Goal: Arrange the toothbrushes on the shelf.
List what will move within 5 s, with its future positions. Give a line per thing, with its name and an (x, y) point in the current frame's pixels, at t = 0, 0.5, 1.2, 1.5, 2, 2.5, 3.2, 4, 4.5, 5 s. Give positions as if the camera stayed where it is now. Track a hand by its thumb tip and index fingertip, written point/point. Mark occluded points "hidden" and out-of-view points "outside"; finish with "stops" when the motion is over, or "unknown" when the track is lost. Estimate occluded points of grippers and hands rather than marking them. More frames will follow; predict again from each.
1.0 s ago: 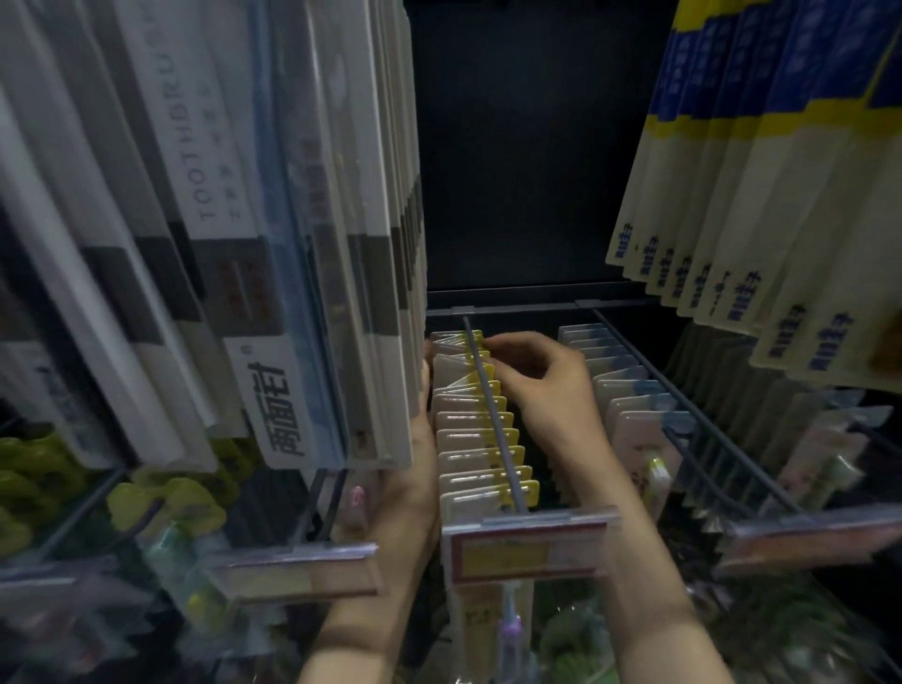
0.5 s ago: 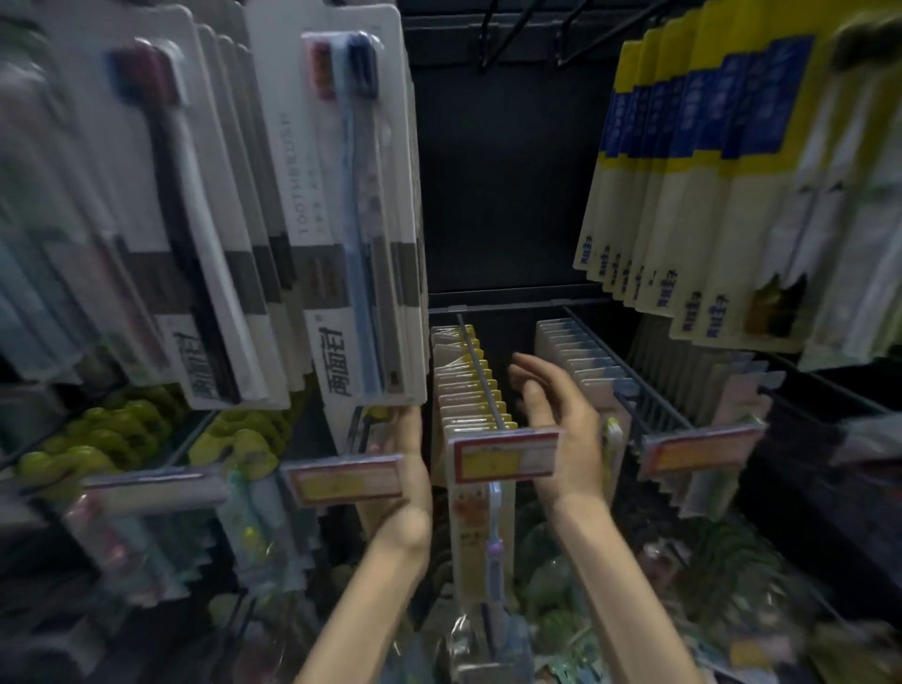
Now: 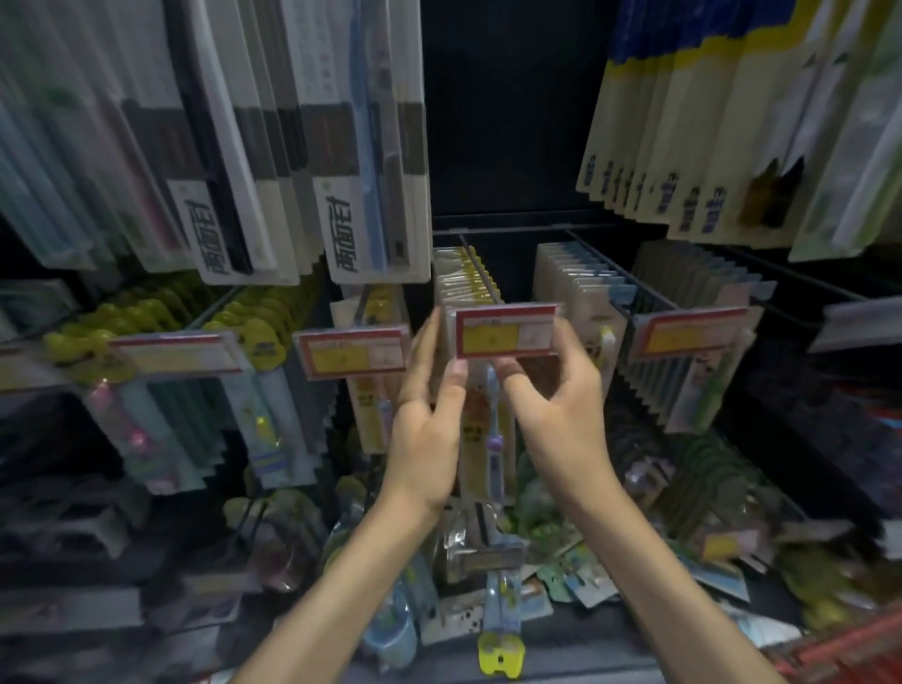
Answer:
yellow cartoon toothbrush pack with yellow-pink brush: hidden hidden hidden hidden hidden outside outside (491, 498) (519, 507) (504, 436)
yellow cartoon toothbrush pack with blue-purple brush: (485, 416) (485, 420) (474, 399) (486, 387) (486, 387) (486, 387) (486, 387) (486, 387) (486, 387) hidden
left hand: (456, 355)/(440, 307) (459, 345)/(444, 320) (465, 364)/(442, 338) (463, 404)/(434, 364) (482, 592)/(476, 551) outside outside (439, 626)/(428, 578) (440, 487)/(439, 478) (453, 395)/(447, 367)
right hand: (500, 356)/(502, 322) (494, 333)/(501, 313) (505, 349)/(513, 334) (524, 397)/(536, 373) (503, 623)/(510, 582) outside outside (561, 549)/(597, 539) (519, 443)/(508, 425) (488, 403)/(491, 374)

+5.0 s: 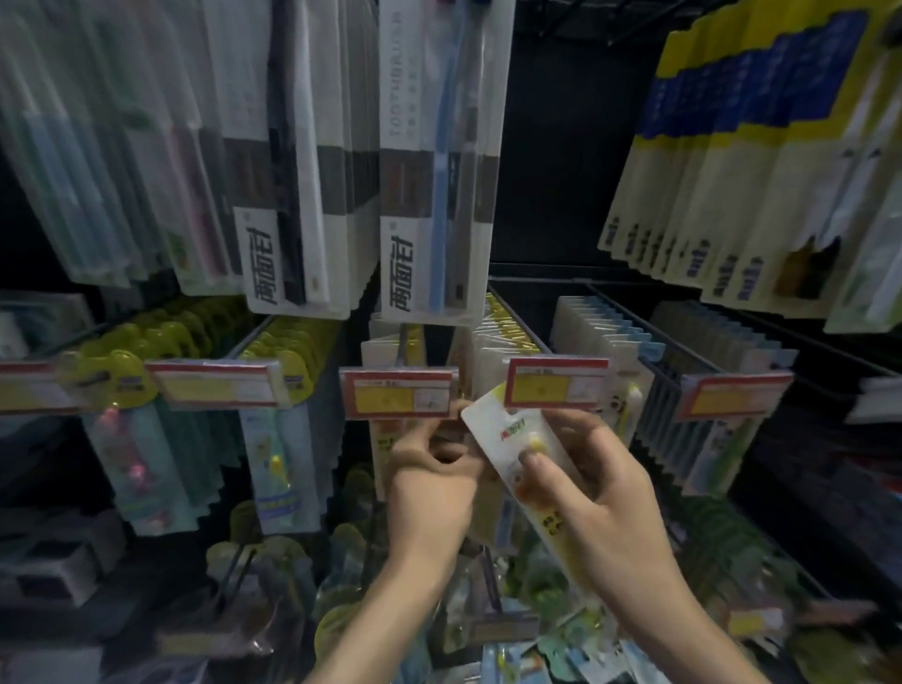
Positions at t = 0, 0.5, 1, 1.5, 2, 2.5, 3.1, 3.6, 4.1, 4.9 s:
yellow cartoon toothbrush pack with yellow-pink brush: (538, 494) (520, 479) (514, 463) stops
left hand: (481, 445)/(475, 415) (493, 429)/(481, 418) (464, 412)/(471, 408) (462, 406)/(475, 382) (466, 427)/(481, 396) (472, 430)/(466, 394) (476, 481)/(464, 447) (648, 471)/(643, 427) (607, 393)/(598, 378) (602, 407)/(594, 400)
right hand: (524, 456)/(531, 426) (530, 416)/(543, 409) (511, 428)/(536, 420) (564, 415)/(506, 419) (538, 406)/(513, 378) (566, 408)/(543, 378) (601, 444)/(580, 414) (673, 440)/(667, 419) (637, 394)/(641, 392) (630, 404)/(643, 395)

